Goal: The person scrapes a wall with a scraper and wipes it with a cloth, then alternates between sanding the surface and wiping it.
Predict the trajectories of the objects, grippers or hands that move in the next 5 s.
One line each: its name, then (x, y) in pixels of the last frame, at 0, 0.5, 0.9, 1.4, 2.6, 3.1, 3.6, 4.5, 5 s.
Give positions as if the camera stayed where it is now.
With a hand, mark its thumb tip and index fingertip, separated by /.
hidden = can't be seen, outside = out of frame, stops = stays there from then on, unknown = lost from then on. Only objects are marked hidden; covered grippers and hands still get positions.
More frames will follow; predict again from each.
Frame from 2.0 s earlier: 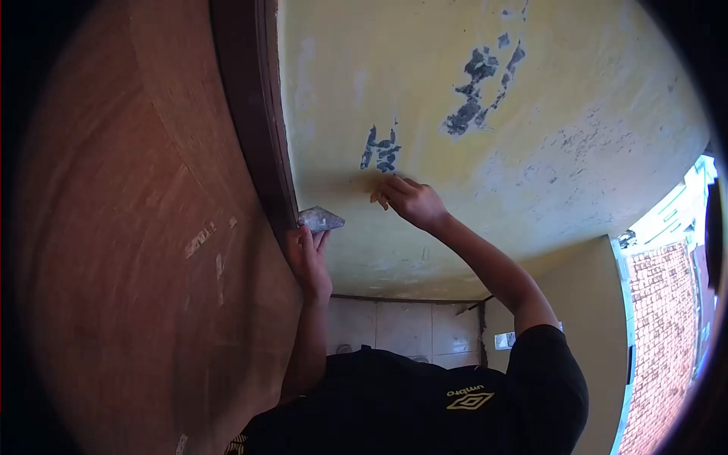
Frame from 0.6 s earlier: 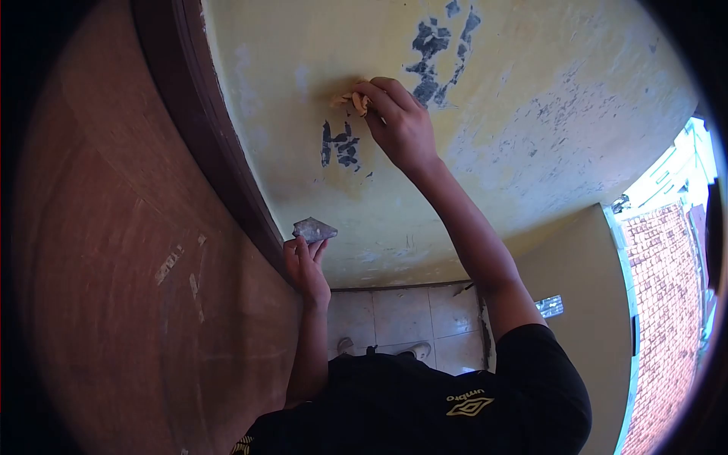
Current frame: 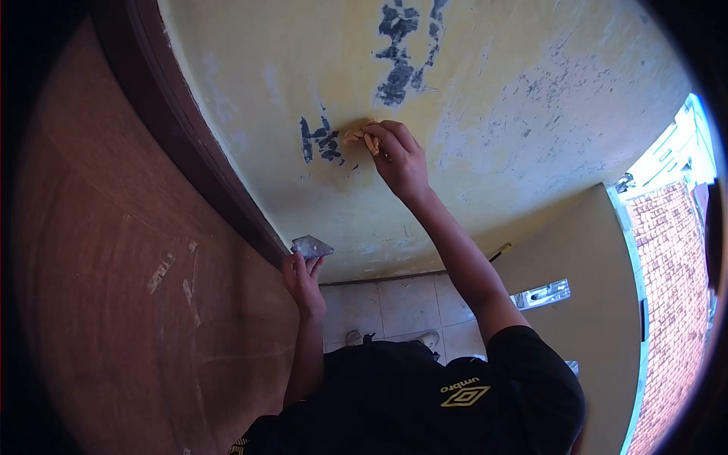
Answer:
folded gray-brown sandpaper: (312, 247) (348, 255) (436, 251) (513, 251) (551, 244) (585, 246) (575, 252) (604, 144) (548, 184)
small crumpled orange cloth: (364, 139) (416, 264) (474, 316) (517, 282) (621, 209) (624, 206) (631, 204) (596, 195) (573, 191)
left hand: (296, 254)/(300, 253) (329, 253)/(334, 255) (424, 244)/(427, 244) (509, 253)/(506, 242) (549, 244)/(546, 234) (584, 245)/(581, 238) (572, 250)/(570, 245) (607, 150)/(602, 129) (551, 188)/(541, 170)
right hand: (376, 151)/(366, 135) (413, 266)/(420, 256) (474, 310)/(476, 315) (520, 278)/(517, 281) (619, 211)/(620, 209) (624, 207)/(624, 208) (630, 207)/(630, 208) (658, 97)/(662, 94) (572, 187)/(573, 189)

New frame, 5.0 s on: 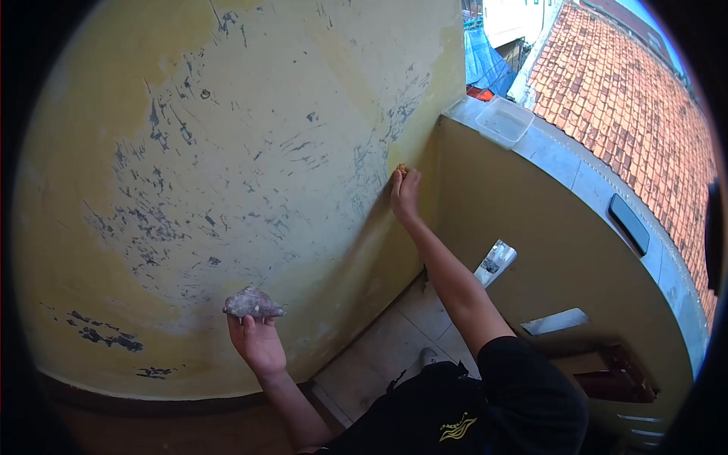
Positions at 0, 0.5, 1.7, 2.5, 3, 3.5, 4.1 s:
folded gray-brown sandpaper: (253, 304) (246, 302) (286, 309) (171, 306) (201, 317) (249, 295) (226, 295)
small crumpled orange cloth: (402, 171) hidden (397, 165) (294, 115) (277, 110) (404, 178) hidden
left hand: (245, 318)/(237, 295) (240, 320)/(231, 293) (282, 321)/(276, 312) (174, 325)/(165, 316) (202, 332)/(193, 321) (247, 310)/(238, 301) (226, 311)/(219, 299)
right hand: (395, 171)/(401, 168) outside (394, 162)/(400, 162) (285, 117)/(294, 109) (270, 115)/(274, 108) (400, 176)/(404, 175) (107, 128)/(104, 96)

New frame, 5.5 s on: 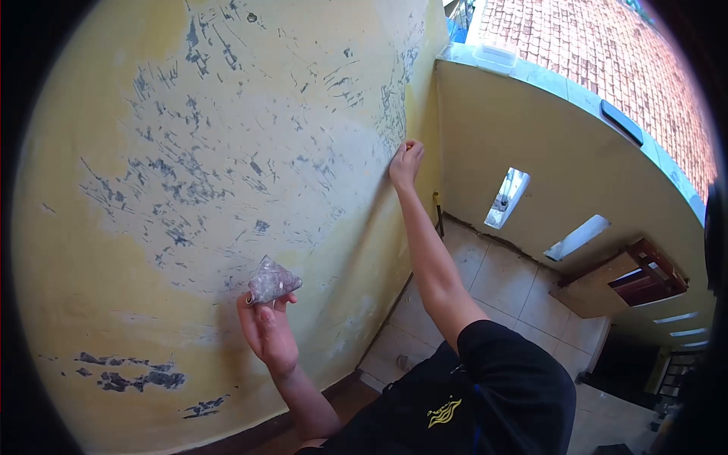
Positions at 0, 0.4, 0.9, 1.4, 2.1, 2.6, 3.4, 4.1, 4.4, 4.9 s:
folded gray-brown sandpaper: (271, 281) (238, 289) (242, 276) (214, 281) (209, 297) (225, 297) (194, 328) (171, 336) (169, 335) (164, 347)
small crumpled orange cloth: (408, 144) (133, 58) (387, 124) (364, 132) (103, 126) (405, 196) (337, 161) (212, 172) (339, 218) (323, 261)
left hand: (261, 311)/(259, 286) (224, 315)/(223, 286) (239, 304)/(234, 281) (203, 359)/(189, 274) (198, 378)/(187, 284) (227, 380)/(200, 292) (236, 379)/(191, 338) (182, 360)/(164, 344) (182, 356)/(168, 344) (168, 370)/(155, 355)
right hand: (403, 144)/(408, 142) (154, 89)/(151, 75) (379, 122)/(383, 118) (358, 143)/(361, 139) (122, 158)/(118, 150) (403, 195)/(405, 195) (329, 172)/(332, 168) (219, 194)/(213, 191) (333, 219)/(334, 215) (317, 265)/(317, 264)

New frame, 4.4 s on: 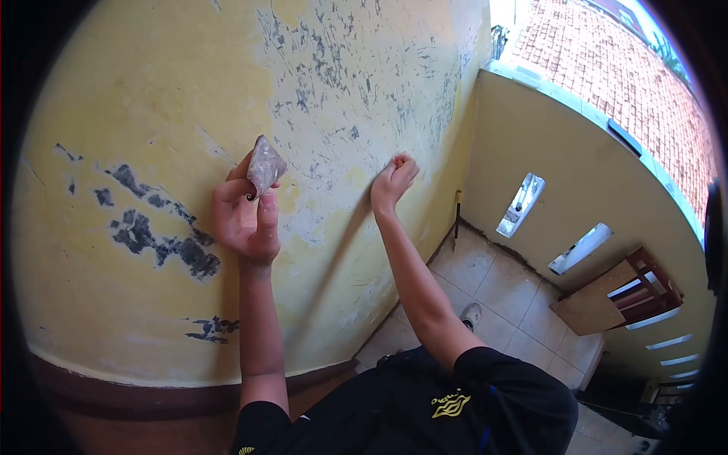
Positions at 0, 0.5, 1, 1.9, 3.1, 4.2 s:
folded gray-brown sandpaper: (265, 166) (237, 191) (235, 217) (218, 257) (311, 291) (457, 180)
small crumpled orange cloth: (400, 162) (369, 195) (382, 132) (331, 186) (369, 179) (570, 90)
left hand: (268, 193)/(254, 180) (227, 221)/(216, 204) (230, 244)/(220, 221) (214, 289)/(204, 267) (303, 319)/(296, 291) (436, 183)/(444, 175)
right hand: (396, 162)/(397, 159) (375, 197)/(376, 195) (388, 138)/(389, 134) (324, 209)/(321, 207) (330, 223)/(328, 213) (564, 90)/(568, 84)

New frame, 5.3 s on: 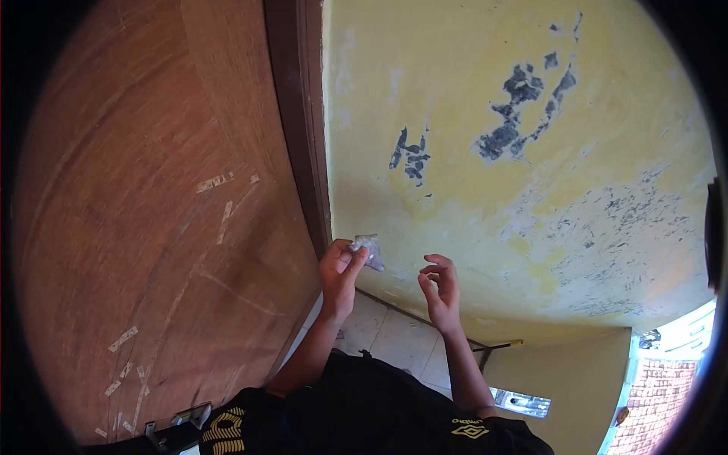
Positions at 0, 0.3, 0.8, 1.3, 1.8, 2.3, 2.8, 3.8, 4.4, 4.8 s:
folded gray-brown sandpaper: (367, 250) (342, 222) (380, 207) (389, 132) (387, 89) (384, 105) (385, 99) (378, 142) (448, 282) (496, 315)
left hand: (365, 250)/(361, 250) (334, 225)/(327, 224) (367, 207)/(361, 201) (336, 161)/(346, 145) (387, 157)/(357, 116) (395, 158)/(360, 116) (392, 156)/(360, 115) (379, 169)/(348, 117) (437, 280)/(441, 277) (490, 306)/(494, 307)
right hand: (425, 276)/(426, 262) (390, 222)/(388, 204) (382, 223)/(368, 205) (399, 156)/(388, 134) (404, 104)/(386, 92) (399, 114)/(382, 104) (403, 105)/(387, 98) (389, 157)/(376, 143) (464, 295)/(453, 282) (505, 332)/(500, 322)

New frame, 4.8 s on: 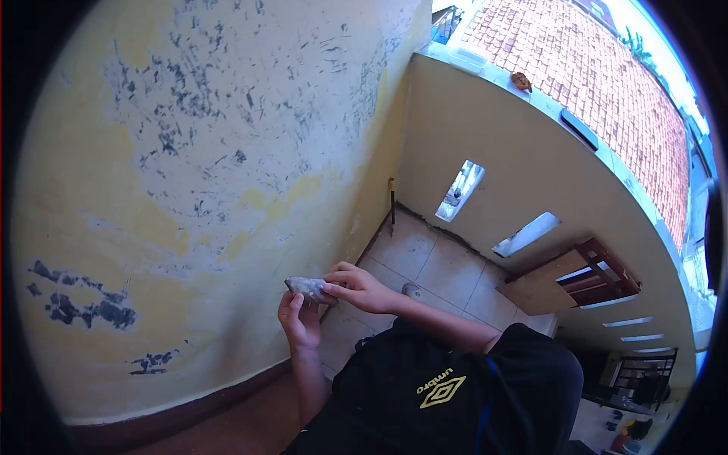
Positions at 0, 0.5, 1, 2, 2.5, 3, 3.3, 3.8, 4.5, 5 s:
folded gray-brown sandpaper: (311, 289) (399, 197) (427, 178) (431, 148) (431, 151) (400, 186) (338, 240) (233, 424) (203, 443) outside
small crumpled orange cloth: (521, 82) (522, 78) (472, 50) (461, 46) (461, 42) (470, 35) (422, 31) (190, 350) (135, 402) (136, 422)
left hand: (299, 295)/(301, 289) (387, 197)/(387, 193) (417, 177)/(417, 174) (421, 148)/(419, 145) (421, 151)/(419, 146) (390, 188)/(388, 184) (327, 248)/(325, 246) (233, 431)/(232, 431) (206, 448)/(203, 447) outside
right hand: (331, 285)/(323, 277) (522, 76)/(529, 70) (471, 52)/(469, 45) (456, 51)/(460, 48) (457, 41)/(462, 45) (458, 34)/(464, 40) (423, 37)/(421, 27) (198, 350)/(171, 359) (133, 397)/(127, 407) (129, 419)/(129, 426)

